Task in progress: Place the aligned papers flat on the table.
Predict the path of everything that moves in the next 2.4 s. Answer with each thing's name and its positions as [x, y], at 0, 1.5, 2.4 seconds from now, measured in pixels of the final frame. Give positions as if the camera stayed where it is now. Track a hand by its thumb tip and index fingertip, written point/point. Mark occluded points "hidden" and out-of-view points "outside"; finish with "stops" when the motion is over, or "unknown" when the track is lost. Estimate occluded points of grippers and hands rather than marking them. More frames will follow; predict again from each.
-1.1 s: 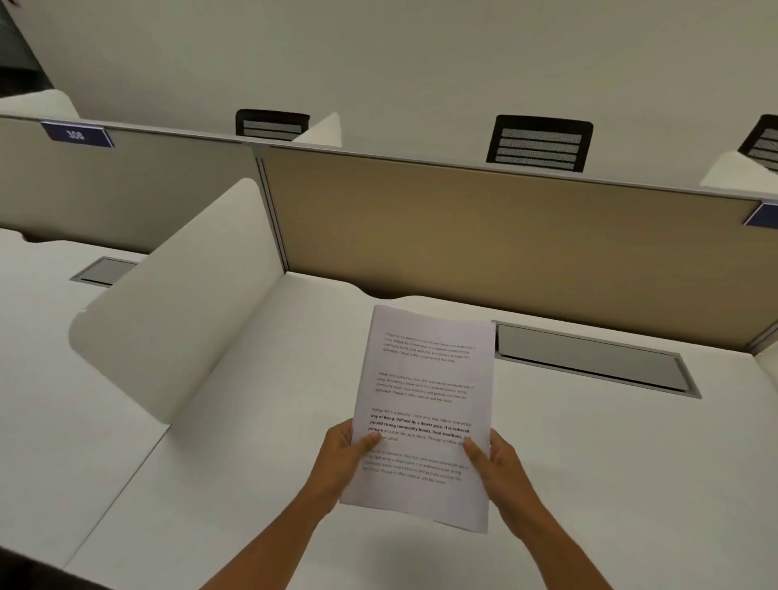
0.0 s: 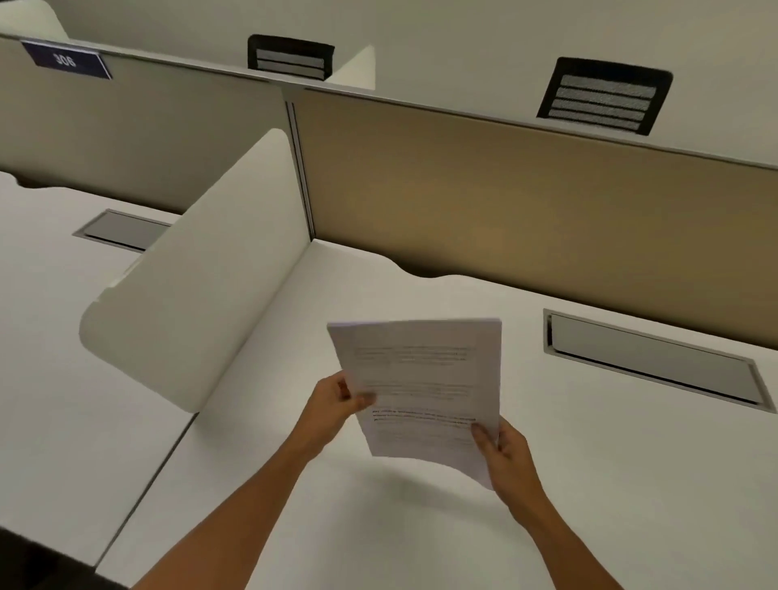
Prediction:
stack of printed white papers: [425, 399] [426, 418] [342, 328]
left hand: [376, 397]/[377, 377] [384, 460]/[393, 442] [296, 358]/[291, 359]
right hand: [474, 424]/[465, 410] [463, 472]/[458, 460] [371, 358]/[371, 363]

